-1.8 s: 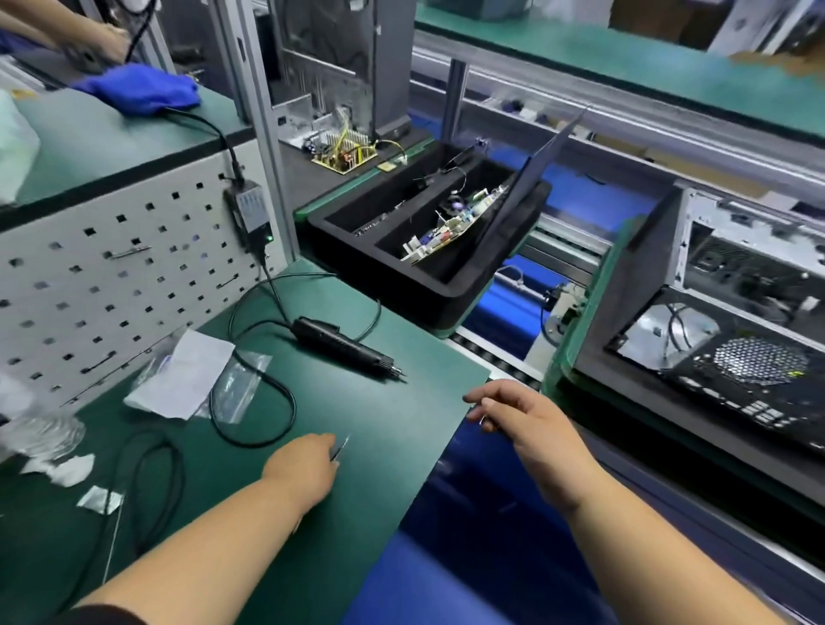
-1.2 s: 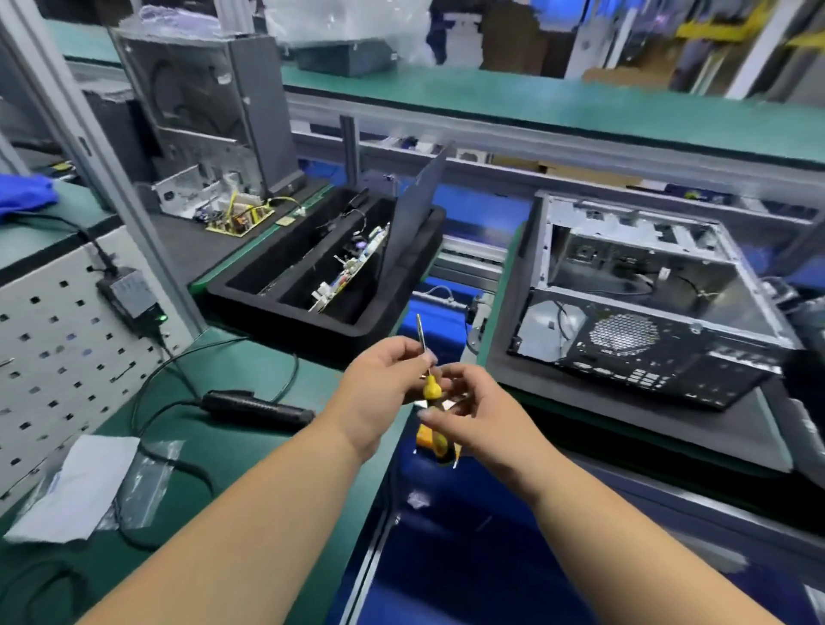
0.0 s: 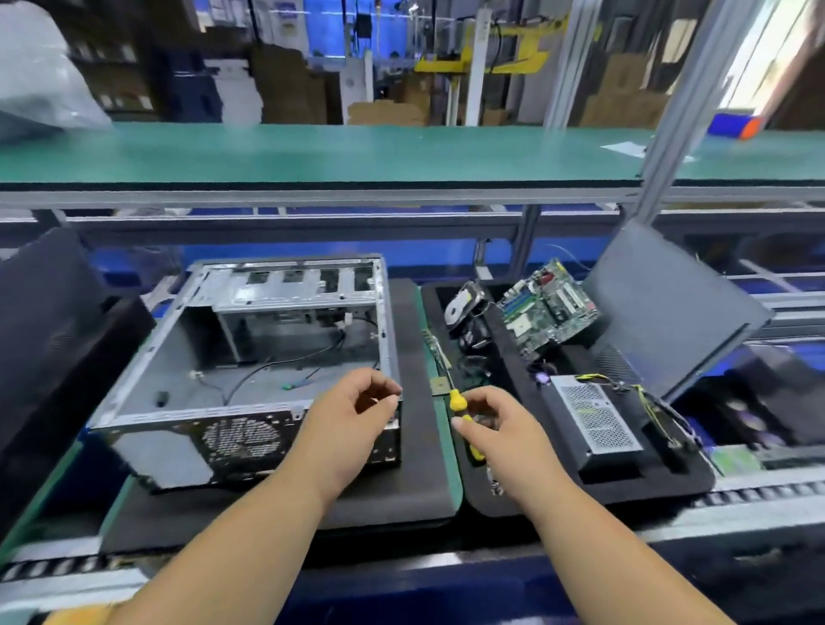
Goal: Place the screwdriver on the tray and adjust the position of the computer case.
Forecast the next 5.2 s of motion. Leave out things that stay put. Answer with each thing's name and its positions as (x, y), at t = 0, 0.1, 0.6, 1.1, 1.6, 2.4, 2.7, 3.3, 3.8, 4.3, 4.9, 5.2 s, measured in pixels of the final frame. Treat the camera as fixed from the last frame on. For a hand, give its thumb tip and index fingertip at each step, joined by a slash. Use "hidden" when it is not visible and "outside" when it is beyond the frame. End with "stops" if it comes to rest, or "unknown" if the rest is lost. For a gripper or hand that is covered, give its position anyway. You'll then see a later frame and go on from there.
yellow and black screwdriver: (458, 403) (486, 402) (548, 428) (544, 429) hidden hidden (545, 430) stops
open metal computer case: (258, 367) (258, 367) (258, 367) (258, 367) (258, 367) (271, 363) (268, 354) (270, 362) (278, 337) (291, 344) (271, 342) (256, 353)
left hand: (392, 397)/(398, 392) (408, 394)/(417, 387) (451, 376)/(460, 373) (451, 383)/(461, 379) (414, 375)/(425, 364) (228, 361)/(180, 337) (228, 349)/(196, 330) (207, 342)/(193, 325) (373, 378)/(348, 370) (363, 376)/(340, 379) (291, 398)/(276, 390) (256, 412)/(251, 399)
right hand: (453, 419)/(455, 406) (481, 416)/(485, 406) (548, 435)/(556, 434) (553, 439)/(552, 432) (495, 385)/(499, 382) (379, 344)/(363, 314) (380, 348)/(360, 316) (354, 364)/(372, 328) (378, 319)/(387, 323) (382, 323)/(382, 307) (338, 363)/(366, 325) (315, 382)/(362, 347)

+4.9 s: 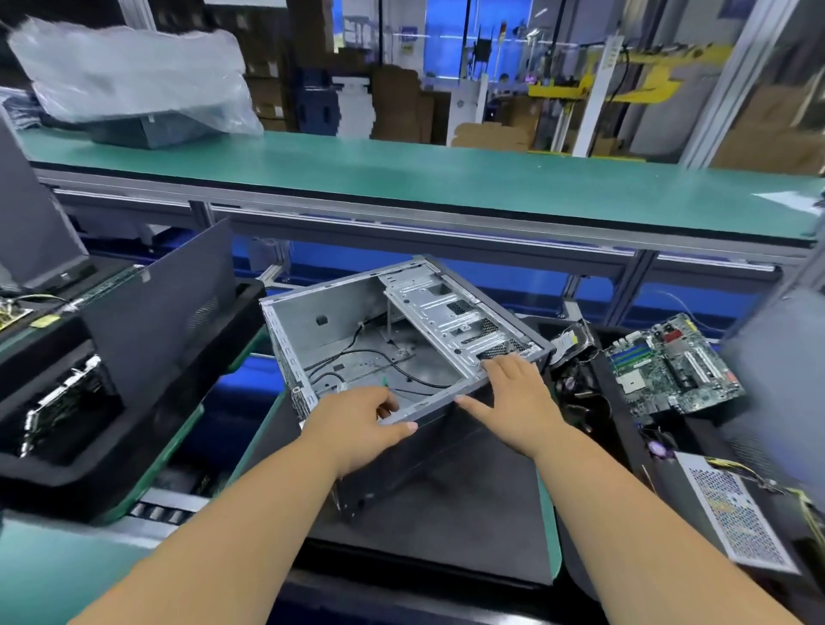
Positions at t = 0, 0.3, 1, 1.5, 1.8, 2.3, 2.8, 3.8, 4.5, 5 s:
open metal computer case: (400, 361) (387, 370) (372, 362) (395, 373) (401, 370) (396, 360) (381, 347) (396, 345) (402, 333) (417, 278)
left hand: (413, 422)/(396, 409) (381, 429)/(373, 413) (291, 384)/(277, 329) (349, 389)/(265, 395) (343, 391)/(282, 394) (317, 353)/(266, 342) (308, 325)/(286, 308) (314, 327)/(301, 330) (315, 317)/(315, 307) (338, 274)/(331, 240)
right hand: (458, 394)/(484, 359) (435, 409)/(480, 381) (354, 421)/(407, 430) (453, 361)/(457, 334) (452, 364)/(456, 334) (417, 361)/(445, 335) (383, 353)/(430, 337) (459, 295)/(472, 311) (500, 323)/(500, 324) (505, 292)/(503, 286)

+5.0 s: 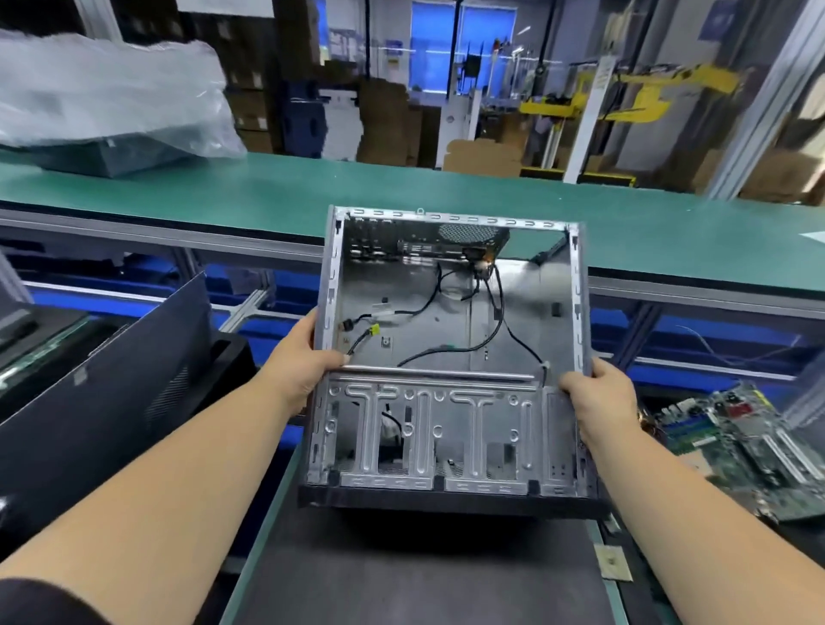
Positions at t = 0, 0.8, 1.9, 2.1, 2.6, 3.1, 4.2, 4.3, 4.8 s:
open metal computer case: (451, 367) (456, 373) (459, 325) (458, 329) (446, 327) (444, 323) (432, 323) stops
left hand: (346, 361)/(335, 312) (331, 384)/(334, 391) (346, 366)/(346, 362) (348, 363)/(342, 362) (357, 363)/(339, 364) (362, 359)/(339, 360) (477, 465)/(486, 470) (506, 477)/(516, 479) (710, 592)/(734, 594)
right hand: (563, 383)/(560, 375) (580, 419)/(579, 438) (549, 400)/(551, 397) (549, 401)/(547, 394) (522, 400)/(562, 397) (524, 388)/(561, 388) (628, 526)/(617, 519) (669, 540)/(658, 534) outside

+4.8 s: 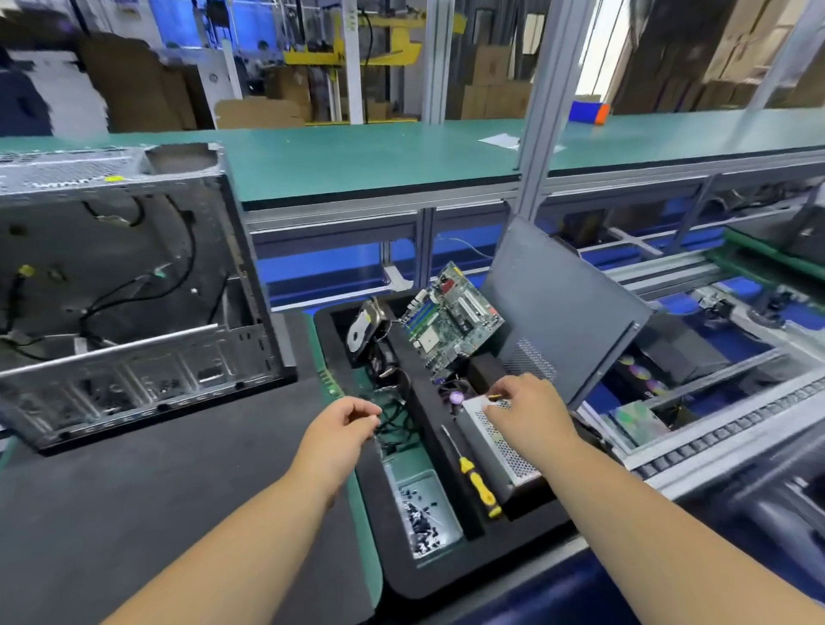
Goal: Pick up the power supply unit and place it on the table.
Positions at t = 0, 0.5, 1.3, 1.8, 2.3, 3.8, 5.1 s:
grey power supply unit with cables: (500, 445) (499, 446) (496, 423) (443, 379) (317, 423) (222, 465) (156, 499)
left hand: (369, 422)/(380, 415) (419, 426)/(426, 418) (410, 423)/(412, 415) (438, 380)/(385, 392) (299, 417)/(317, 428) (243, 456)/(160, 392) (112, 503)/(123, 506)
right hand: (483, 407)/(490, 399) (479, 441)/(518, 394) (482, 412)/(507, 361) (445, 387)/(459, 310) (341, 387)/(315, 349) (288, 454)/(293, 429) (108, 433)/(131, 439)

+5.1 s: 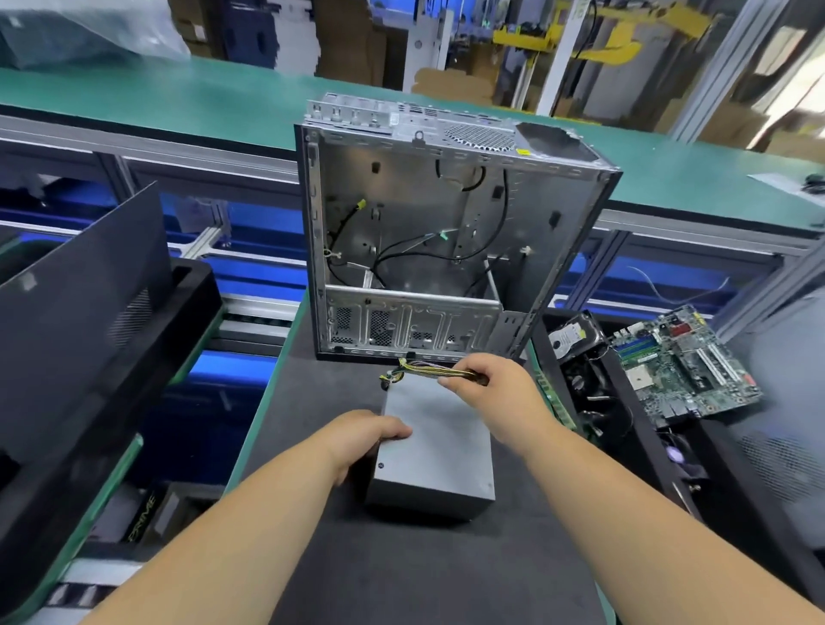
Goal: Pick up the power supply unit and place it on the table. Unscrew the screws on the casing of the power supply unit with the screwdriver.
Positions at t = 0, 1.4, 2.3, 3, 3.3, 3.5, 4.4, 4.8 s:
yellow and black screwdriver: (712, 550) (712, 550) (712, 550) (706, 538) (704, 533) (701, 538) (620, 420) (570, 413)
grey power supply unit with cables: (434, 445) (432, 446) (430, 448) (412, 440) (412, 440) (412, 440) (412, 440) (425, 446)
left hand: (410, 434)/(408, 438) (321, 357)/(327, 369) (426, 430)/(427, 391) (646, 499)/(648, 463) (699, 521)/(699, 481) (701, 527)/(701, 488) (524, 443)/(526, 411) (499, 418)/(482, 382)
right hand: (437, 377)/(455, 391) (431, 401)/(440, 368) (439, 429)/(457, 379) (682, 496)/(693, 473) (707, 531)/(720, 510) (709, 553)/(722, 532) (634, 437)/(649, 437) (584, 419)/(594, 415)

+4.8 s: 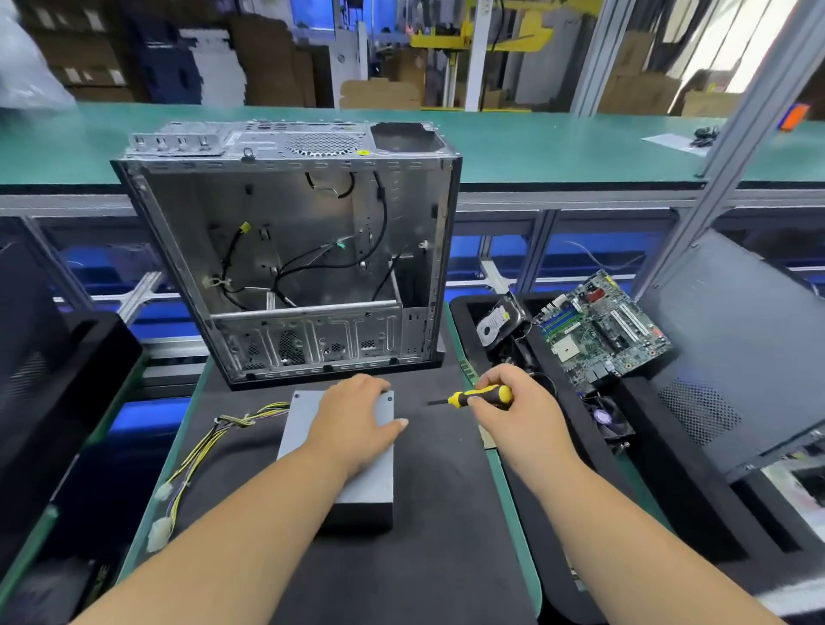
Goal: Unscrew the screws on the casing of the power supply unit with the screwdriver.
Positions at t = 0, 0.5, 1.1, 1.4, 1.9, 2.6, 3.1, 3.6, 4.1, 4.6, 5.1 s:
yellow and black screwdriver: (464, 398) (397, 361) (391, 367) (386, 354) (387, 351) (382, 350) (379, 347) (361, 349) (379, 343) (395, 346) (391, 344)
left hand: (406, 416)/(390, 382) (399, 404)/(392, 383) (389, 404)/(390, 395) (391, 402)/(390, 393) (391, 400)/(391, 392) (389, 400)/(391, 392) (390, 399)/(389, 393) (392, 401)/(389, 393) (396, 399)/(390, 390) stops
right hand: (475, 403)/(478, 397) (405, 351)/(417, 360) (395, 354)/(411, 362) (392, 341)/(408, 350) (393, 338)/(409, 347) (389, 337)/(402, 342) (382, 341)/(376, 332) (387, 311)/(382, 325) (396, 302)/(391, 320) (395, 304)/(388, 329) (386, 294)/(378, 318)

